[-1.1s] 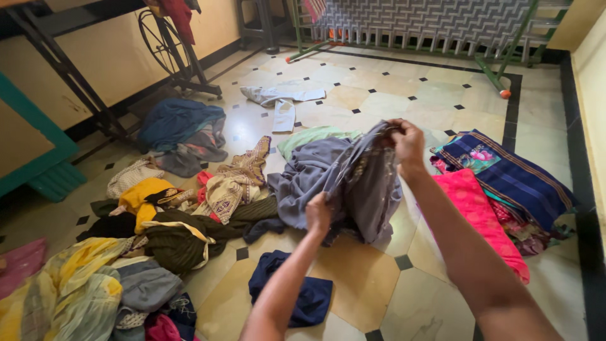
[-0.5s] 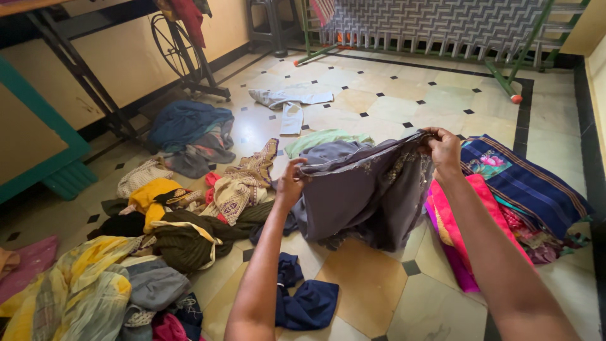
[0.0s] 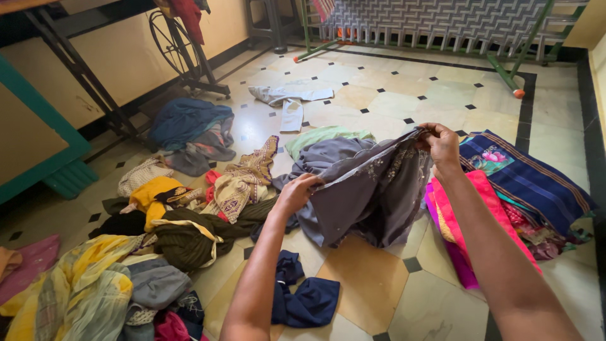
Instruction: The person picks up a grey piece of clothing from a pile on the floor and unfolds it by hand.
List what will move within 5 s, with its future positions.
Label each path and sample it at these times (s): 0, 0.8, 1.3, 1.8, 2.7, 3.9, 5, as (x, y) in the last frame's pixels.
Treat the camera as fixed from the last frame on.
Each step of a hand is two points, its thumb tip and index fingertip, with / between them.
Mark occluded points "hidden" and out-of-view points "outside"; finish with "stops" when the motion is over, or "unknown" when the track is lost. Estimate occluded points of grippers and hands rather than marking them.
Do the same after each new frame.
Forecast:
grey embroidered garment: (360, 192) (358, 191) (356, 191) (357, 192) (357, 193) (316, 214) (339, 216)
left hand: (312, 190)/(323, 180) (313, 197)/(329, 184) (318, 212)/(317, 202) (316, 210)/(322, 196) (315, 199)/(314, 195) (244, 168)/(247, 162) (348, 163)/(347, 151)
right hand: (422, 132)/(418, 128) (415, 134)/(410, 129) (412, 136)/(406, 131) (411, 136)/(404, 132) (414, 137)/(408, 131) (348, 191)/(333, 183) (356, 164)/(353, 159)

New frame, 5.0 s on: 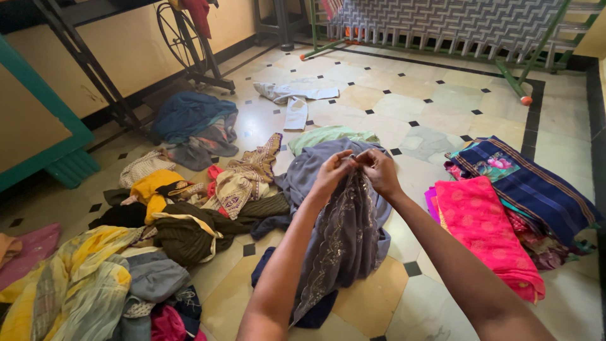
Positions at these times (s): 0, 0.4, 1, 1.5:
grey embroidered garment: (341, 216) (342, 219) (346, 207) (350, 205)
left hand: (351, 164)/(351, 151) (355, 170)/(347, 147) (358, 205)/(344, 179) (376, 247)/(352, 230)
right hand: (360, 165)/(357, 160) (351, 168)/(347, 164) (386, 136)/(382, 137) (396, 121)/(400, 126)

